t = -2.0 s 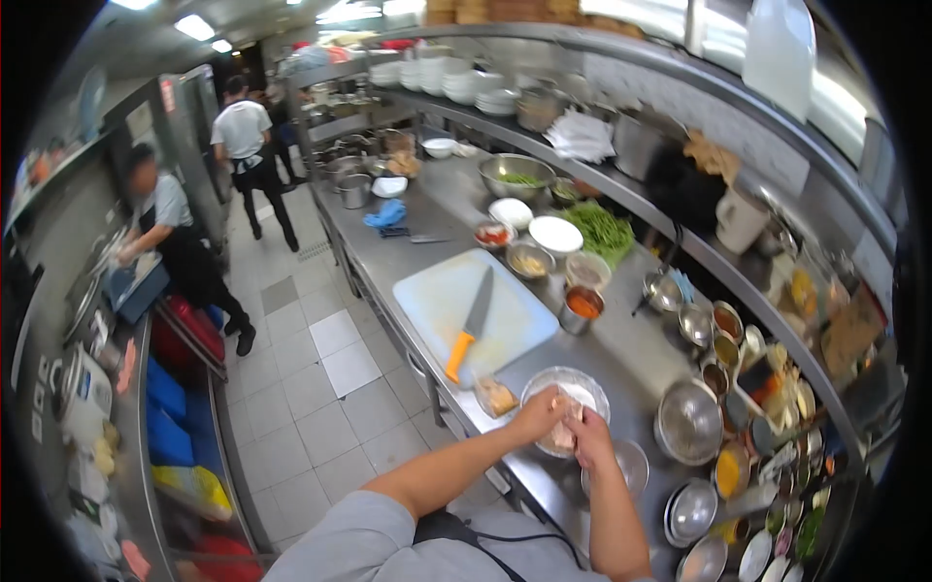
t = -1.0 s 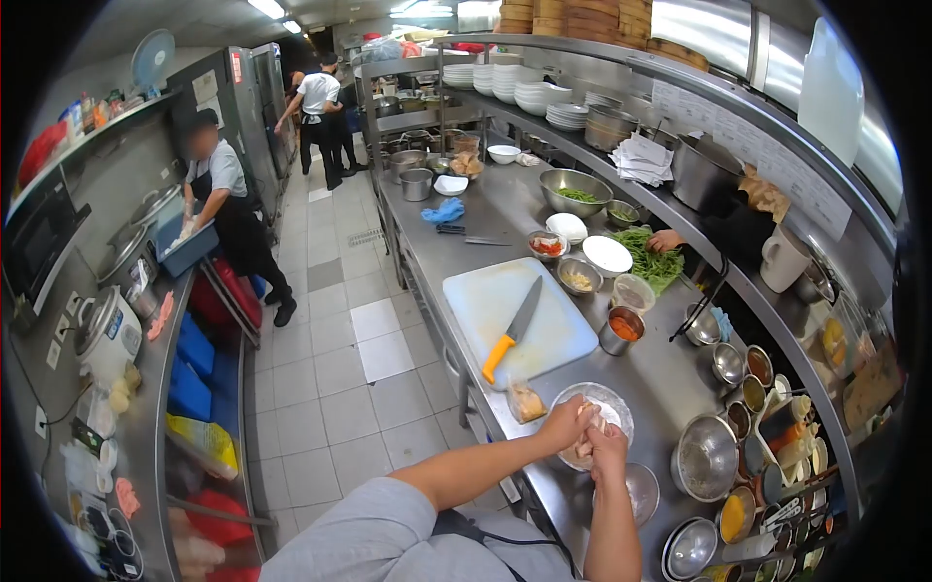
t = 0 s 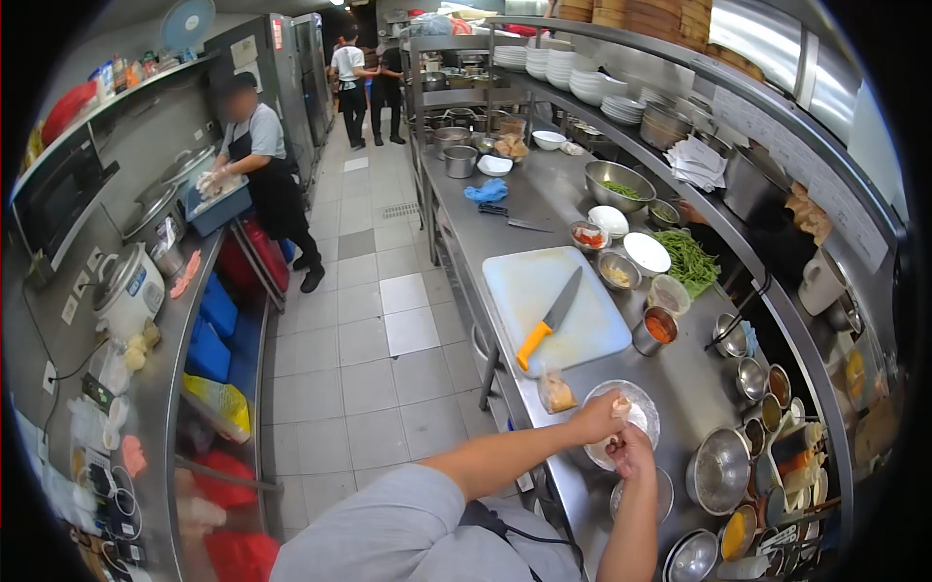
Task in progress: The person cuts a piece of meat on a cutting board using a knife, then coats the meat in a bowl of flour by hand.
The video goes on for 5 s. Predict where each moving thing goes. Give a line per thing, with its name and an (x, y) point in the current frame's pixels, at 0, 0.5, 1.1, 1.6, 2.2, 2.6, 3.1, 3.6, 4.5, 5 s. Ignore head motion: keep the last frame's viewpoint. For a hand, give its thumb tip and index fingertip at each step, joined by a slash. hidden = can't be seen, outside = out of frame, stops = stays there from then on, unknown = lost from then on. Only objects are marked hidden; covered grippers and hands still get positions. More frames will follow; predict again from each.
left hand: (621, 416)/(620, 399) (619, 414)/(613, 400) (620, 419)/(621, 406) (619, 424)/(627, 404) (615, 410)/(616, 392) (615, 412)/(613, 401) (617, 409)/(612, 400) (612, 416)/(611, 405) (605, 446)/(608, 442) (618, 436)/(617, 429)
right hand: (619, 423)/(619, 421) (617, 423)/(620, 416) (616, 428)/(620, 417) (613, 429)/(613, 417) (609, 421)/(613, 412) (618, 419)/(624, 410) (620, 418)/(623, 413) (636, 428)/(648, 410) (653, 433)/(670, 408) (651, 434)/(663, 409)

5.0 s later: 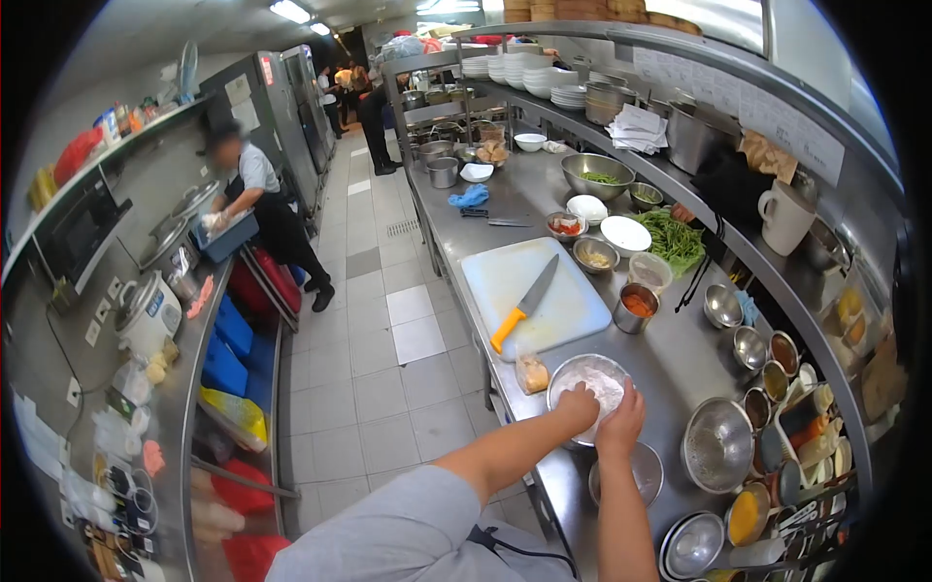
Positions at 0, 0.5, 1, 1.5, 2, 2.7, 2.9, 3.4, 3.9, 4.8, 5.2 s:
flour-coated raw meat: (590, 399) (600, 395) (597, 399) (622, 484) stops
pink raw meat piece: (534, 377) (534, 377) (534, 377) (534, 377) (534, 377) (545, 374) (546, 335) (644, 518) hidden hidden hidden
small clear plastic bag: (532, 372) (532, 372) (532, 372) (532, 372) (532, 372) (547, 375) (546, 333) (639, 516) hidden hidden hidden
left hand: (591, 410)/(591, 404) (589, 407)/(591, 402) (587, 403)/(587, 392) (620, 419)/(626, 415) (573, 359)/(576, 351) (533, 370)/(543, 358) (531, 344)/(543, 320) (596, 530)/(629, 526) unknown
right hand: (620, 403)/(630, 376) (620, 402)/(631, 377) (630, 422)/(652, 401) (657, 501)/(679, 488) (654, 527)/(679, 520) (546, 406)/(554, 388) (543, 397)/(549, 389) (629, 537)/(639, 522) unknown

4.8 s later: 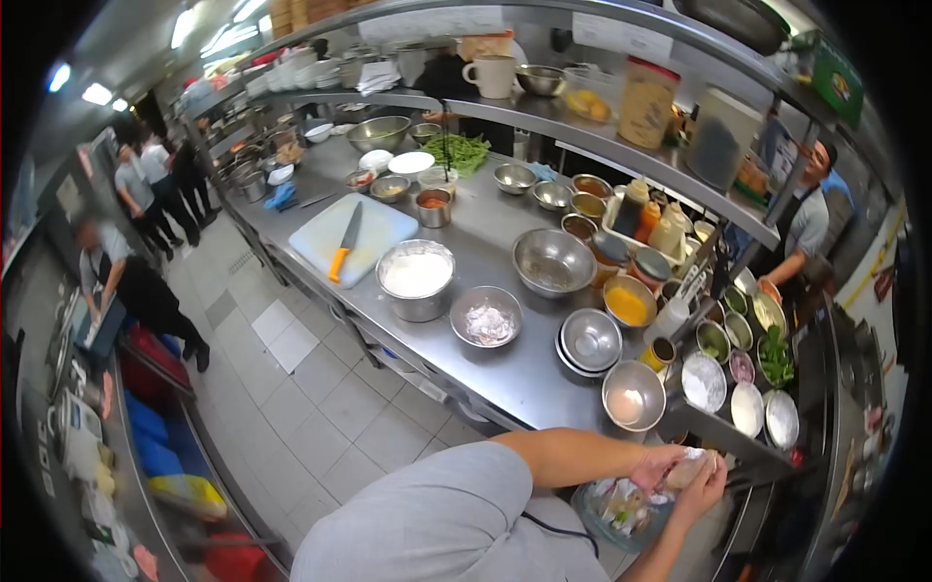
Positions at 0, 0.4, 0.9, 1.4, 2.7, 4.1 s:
pink raw meat piece: (687, 471) (701, 465) (714, 477) (622, 409) (405, 253) (406, 256)
small clear plastic bag: (690, 469) (703, 464) (725, 476) hidden hidden hidden
left hand: (696, 454)/(696, 474) (697, 433)/(703, 458) (700, 474)/(709, 471) (623, 401)/(634, 392) (390, 251)/(387, 245) (397, 249)/(408, 253)
right hand: (713, 458)/(712, 450) (727, 456)/(722, 451) (755, 474)/(746, 458) (724, 485)/(713, 489) (408, 255)/(405, 251) (408, 254)/(409, 240)

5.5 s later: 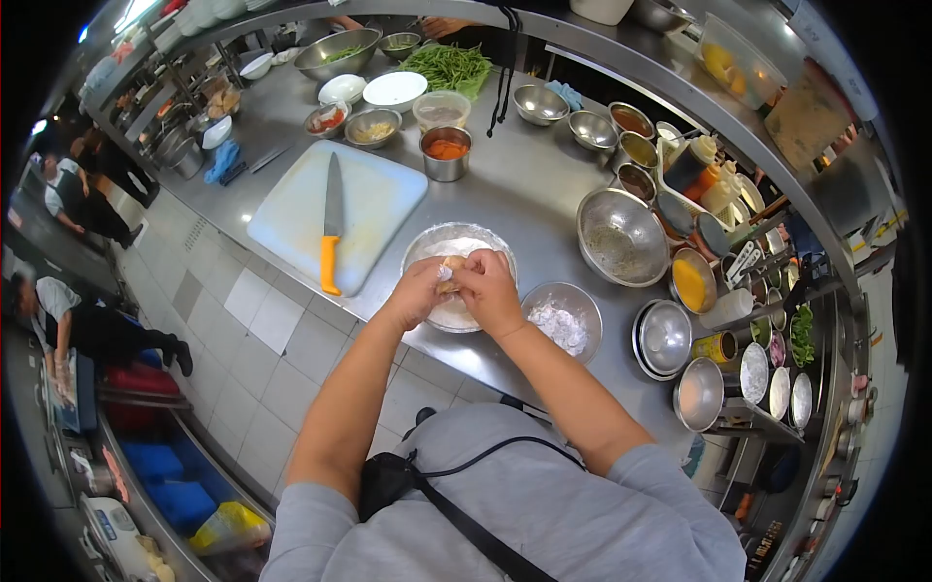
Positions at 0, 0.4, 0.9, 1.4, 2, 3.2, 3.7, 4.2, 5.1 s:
left hand: (449, 268)/(462, 259) (443, 261)/(452, 252) (448, 268)/(451, 259) (469, 284)/(462, 269) (463, 277)/(454, 266) (455, 283)/(447, 279) (459, 275)/(449, 270) (453, 268)/(444, 255) (465, 284)/(458, 258)
right hand: (461, 281)/(456, 274) (467, 273)/(466, 254) (455, 276)/(459, 247) (470, 274)/(474, 263) (475, 280)/(469, 265) (473, 267)/(461, 269) (470, 254)/(460, 246) (487, 236)/(483, 233) (469, 285)/(470, 279)

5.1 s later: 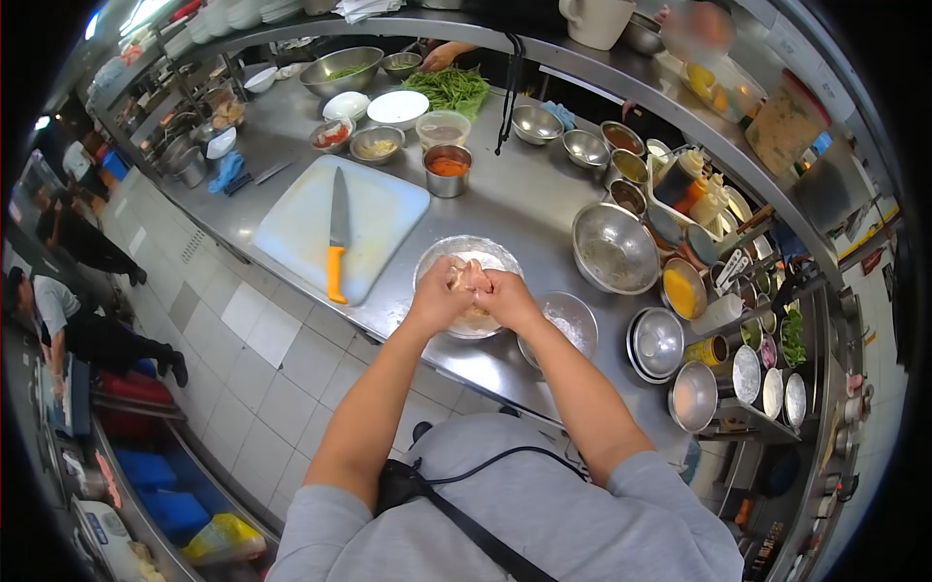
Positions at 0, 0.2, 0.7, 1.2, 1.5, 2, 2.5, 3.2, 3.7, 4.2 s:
pink raw meat piece: (469, 279) (468, 279) (455, 265) (468, 275) (470, 278) (473, 279) (459, 279) (473, 286) (480, 273) (484, 295)
left hand: (470, 290)/(463, 266) (467, 286)/(463, 263) (449, 275)/(445, 249) (463, 276)/(460, 267) (458, 278)/(455, 276) (465, 276)/(464, 277) (452, 273)/(446, 274) (463, 269)/(463, 258) (484, 272)/(484, 260) (460, 281)/(473, 279)
right hand: (473, 292)/(473, 286) (473, 286)/(467, 282) (464, 282)/(461, 289) (476, 283)/(465, 268) (471, 273)/(461, 269) (478, 272)/(467, 269) (470, 266)/(461, 263) (488, 261)/(479, 266) (526, 274)/(522, 253) (525, 273)/(523, 248)

